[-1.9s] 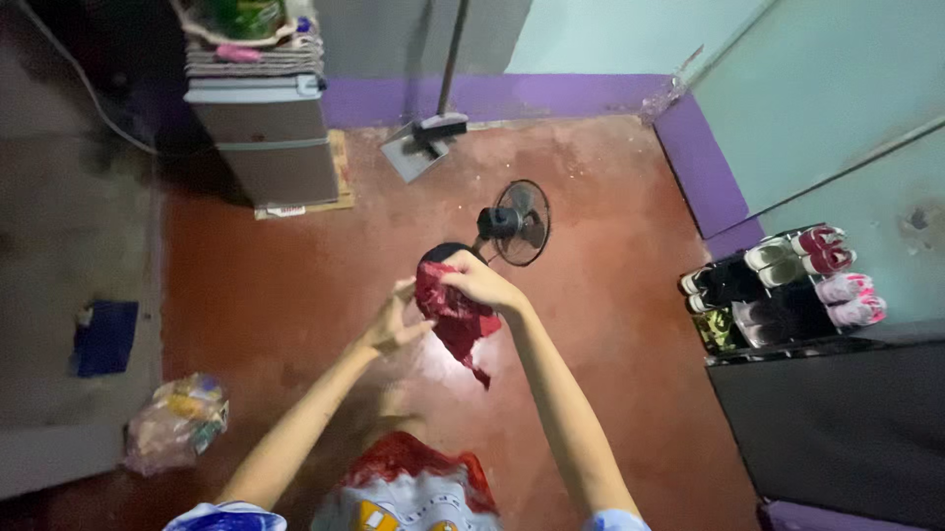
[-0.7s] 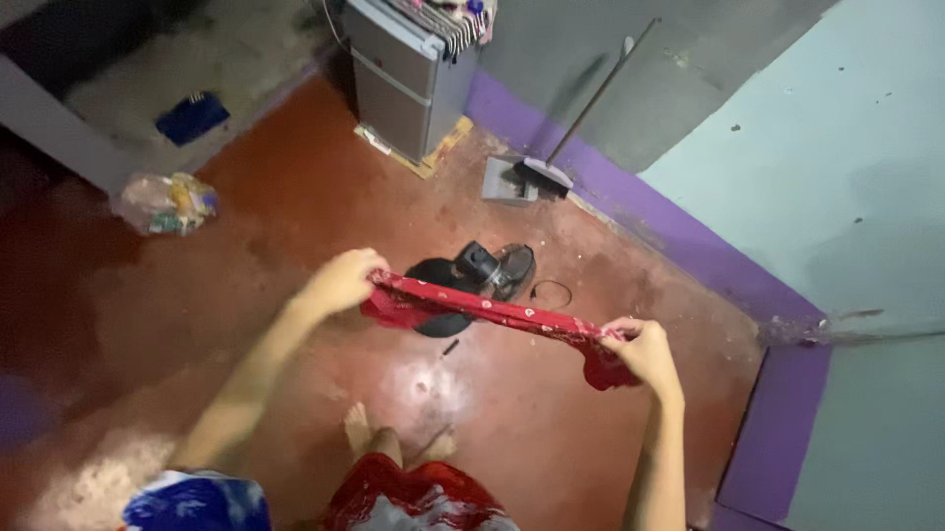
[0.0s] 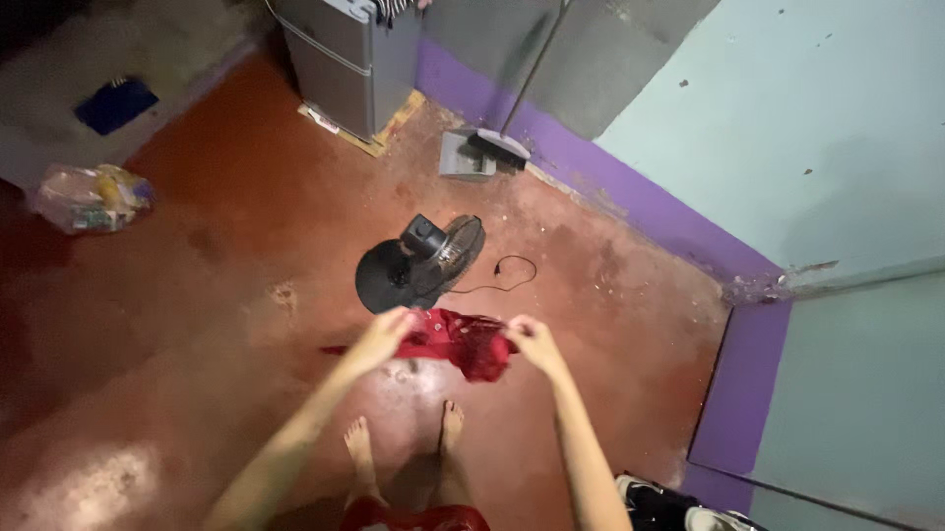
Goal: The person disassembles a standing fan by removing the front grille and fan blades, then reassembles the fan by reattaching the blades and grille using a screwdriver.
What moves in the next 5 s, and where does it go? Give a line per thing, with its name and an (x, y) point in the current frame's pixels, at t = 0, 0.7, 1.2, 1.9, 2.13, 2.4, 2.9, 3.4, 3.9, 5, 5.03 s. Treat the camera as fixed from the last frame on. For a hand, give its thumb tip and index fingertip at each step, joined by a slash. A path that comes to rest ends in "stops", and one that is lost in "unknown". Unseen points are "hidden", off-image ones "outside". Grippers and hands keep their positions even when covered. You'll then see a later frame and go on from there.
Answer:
red bandana cloth: (458, 342) (486, 366) (458, 361) (444, 369) (451, 372) (435, 360) (431, 348) (476, 341) (467, 355) (451, 348) (451, 349)
left hand: (412, 313)/(416, 317) (458, 361)/(459, 358) (457, 344)/(456, 344) (454, 343)/(459, 347) (449, 355)/(449, 351) (419, 335)/(420, 332) (388, 324)/(394, 319) (437, 357)/(442, 357) (443, 348)/(437, 338) (423, 285)/(399, 276) (423, 280)/(399, 271)
right hand: (506, 327)/(507, 330) (517, 330)/(522, 341) (475, 351)/(469, 346) (454, 351)/(454, 347) (452, 359)/(455, 357) (453, 381)/(464, 367) (470, 355)/(470, 351) (518, 378)/(512, 372) (497, 355)/(506, 346) (441, 366)/(439, 351) (440, 363)/(440, 348)

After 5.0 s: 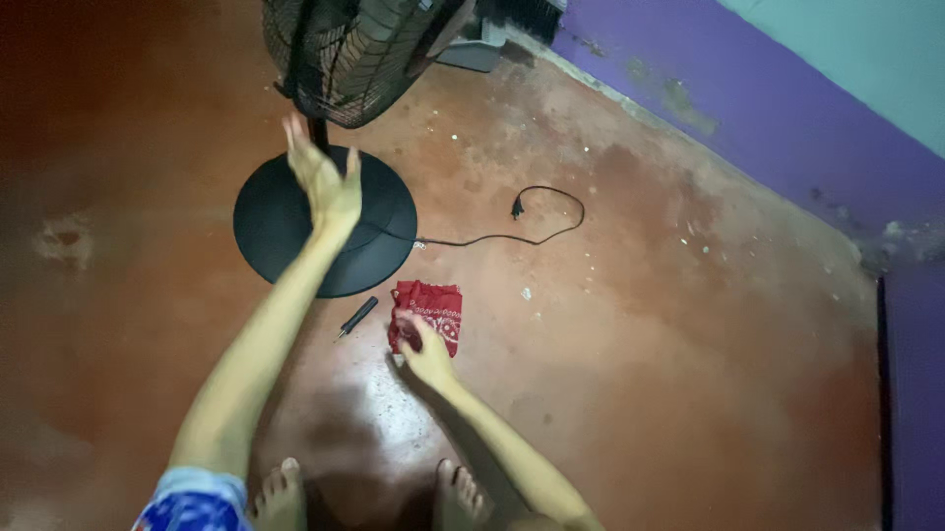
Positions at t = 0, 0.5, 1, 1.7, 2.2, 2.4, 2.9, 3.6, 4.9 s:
red bandana cloth: (428, 316) (422, 335) stops
black standing fan: (337, 103) (370, 42) (324, 54) (240, 116) (166, 114) (169, 139) (195, 148) (180, 159) (278, 138)
round wire front grille: (409, 44) (409, 44) (325, 48) (110, 127) (182, 119) (184, 137) (195, 155) (184, 173) (289, 151)
left hand: (357, 160)/(295, 129) (335, 103)/(295, 71) (333, 89)/(323, 71) (260, 119)/(292, 107) (99, 157)/(108, 104) (53, 136)/(85, 119) (9, 92)/(51, 113) outside/(2, 113) (229, 197)/(258, 174)
right hand: (402, 342)/(401, 311) (405, 176)/(458, 121) (451, 95)/(493, 43) (379, 181)/(440, 95) (416, 153)/(473, 82) (434, 136)/(462, 81) (514, 31)/(486, 56) (518, 67)/(505, 105) (400, 174)/(381, 159)

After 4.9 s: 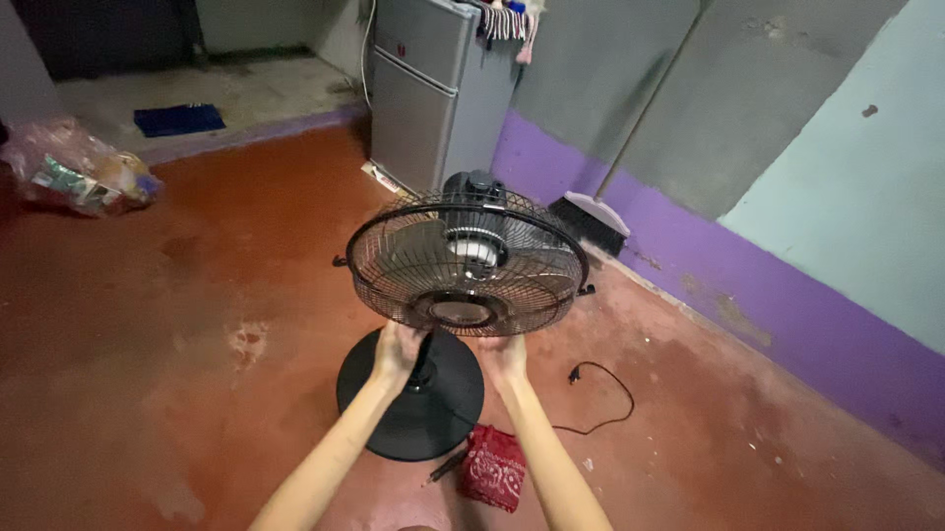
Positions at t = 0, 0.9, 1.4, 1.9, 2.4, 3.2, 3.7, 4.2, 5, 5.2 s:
round wire front grille: (464, 289) (469, 281) (461, 284) (470, 283) (464, 291) (469, 288) (462, 284) (469, 273) (461, 283) (447, 274)
left hand: (397, 312)/(416, 300) (473, 304)/(478, 288) (456, 284)/(471, 278) (428, 299)/(439, 304) (500, 226)/(478, 168) (508, 230)/(484, 187) (491, 209)/(478, 177) (483, 203)/(470, 172) (480, 225)/(468, 176) (430, 183)/(430, 159)
right hand: (510, 316)/(497, 304) (546, 306)/(533, 297) (579, 250)/(582, 238) (628, 298)/(626, 284) (467, 309)/(460, 309) (470, 300)/(456, 296) (503, 287)/(487, 277) (455, 339)/(429, 331) (456, 336)/(453, 320) (454, 335)/(453, 323)

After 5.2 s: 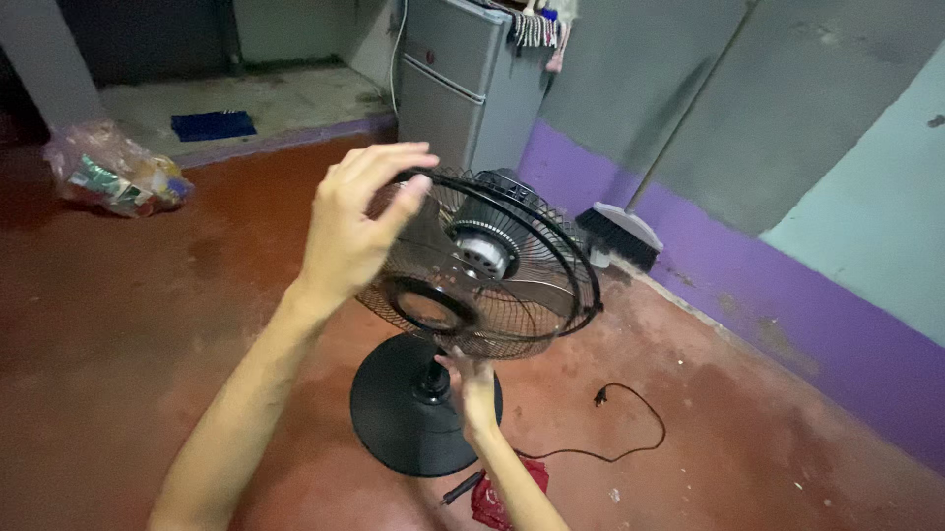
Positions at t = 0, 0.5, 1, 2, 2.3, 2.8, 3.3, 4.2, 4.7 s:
red bandana cloth: (503, 496) (503, 496) (503, 496) (503, 496) (503, 496) (503, 496) (509, 470) (353, 470) (307, 433)
round wire front grille: (450, 288) (385, 378) (326, 436) (262, 453) stops
black power cord with plug: (613, 459) (613, 459) (613, 459) (613, 459) (613, 459) (613, 459) (613, 459) (613, 459) (567, 429)
left hand: (427, 188)/(429, 162) (272, 307)/(296, 309) (230, 437)/(239, 421) (193, 458)/(163, 462) (292, 411)/(260, 380) (455, 334)/(438, 320) (460, 340)/(433, 325) (353, 479)/(346, 460) (329, 452)/(285, 429)
right hand: (459, 352)/(459, 338) (479, 387)/(443, 368) (408, 418)/(417, 393) (423, 415)/(423, 390) (457, 416)/(453, 393) (505, 420)/(498, 398) (503, 479)/(503, 469) (477, 378)/(478, 354) (516, 466)/(522, 439)

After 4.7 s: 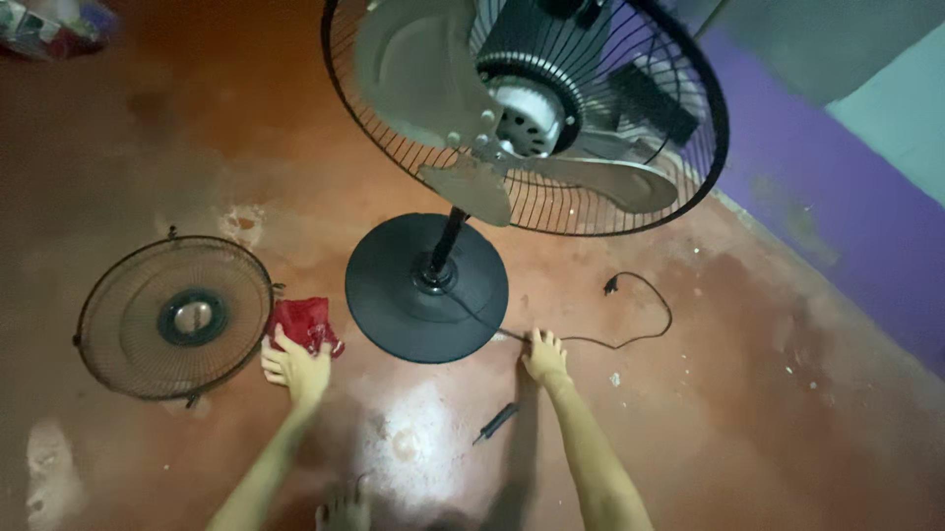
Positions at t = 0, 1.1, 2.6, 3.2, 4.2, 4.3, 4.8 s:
red bandana cloth: (304, 326) (271, 376) stops
black power cord with plug: (598, 342) (738, 162) (346, 244) (521, 309) outside outside (323, 85)
left hand: (330, 341)/(280, 319) (494, 290)/(493, 220) (405, 201)/(415, 227) (441, 217)/(454, 210) outside outside (314, 64)/(348, 57)
right hand: (520, 354)/(528, 329) (752, 162)/(731, 168) (421, 324)/(421, 297) (516, 280)/(510, 284) outside outside (326, 269)/(312, 262)

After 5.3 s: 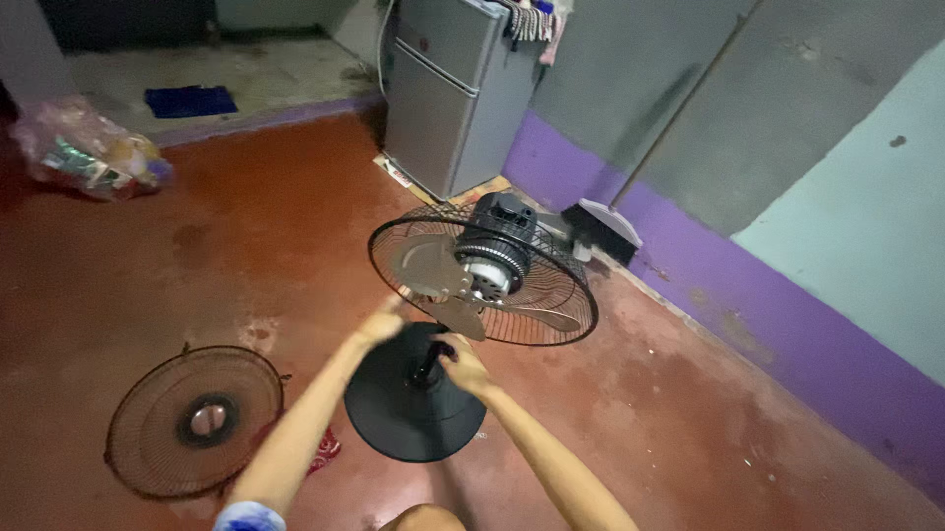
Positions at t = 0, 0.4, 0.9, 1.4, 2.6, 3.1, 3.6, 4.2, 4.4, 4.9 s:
black standing fan: (472, 296) (466, 295) (492, 302) (547, 334) (462, 440) (461, 436) (469, 431) (481, 433) stops
black-handled screwdriver: hidden hidden outside outside outside outside outside outside (573, 519) (519, 406)
black power cord with plug: (413, 313) (515, 343) (508, 357) (495, 385) stops
left hand: (408, 318)/(431, 276) (468, 320)/(468, 305) (469, 326)/(471, 318) (455, 378)/(449, 376) (360, 495)/(344, 501) (375, 495)/(360, 489) (412, 433)/(402, 419) (487, 437)/(487, 417) stops
right hand: (441, 358)/(433, 337) (526, 337)/(529, 311) (602, 266)/(601, 228) (706, 303)/(696, 290) (544, 442)/(535, 437) (543, 444)/(534, 440) (557, 471)/(562, 458) outside (574, 512)/(577, 512) (526, 400)/(525, 396)

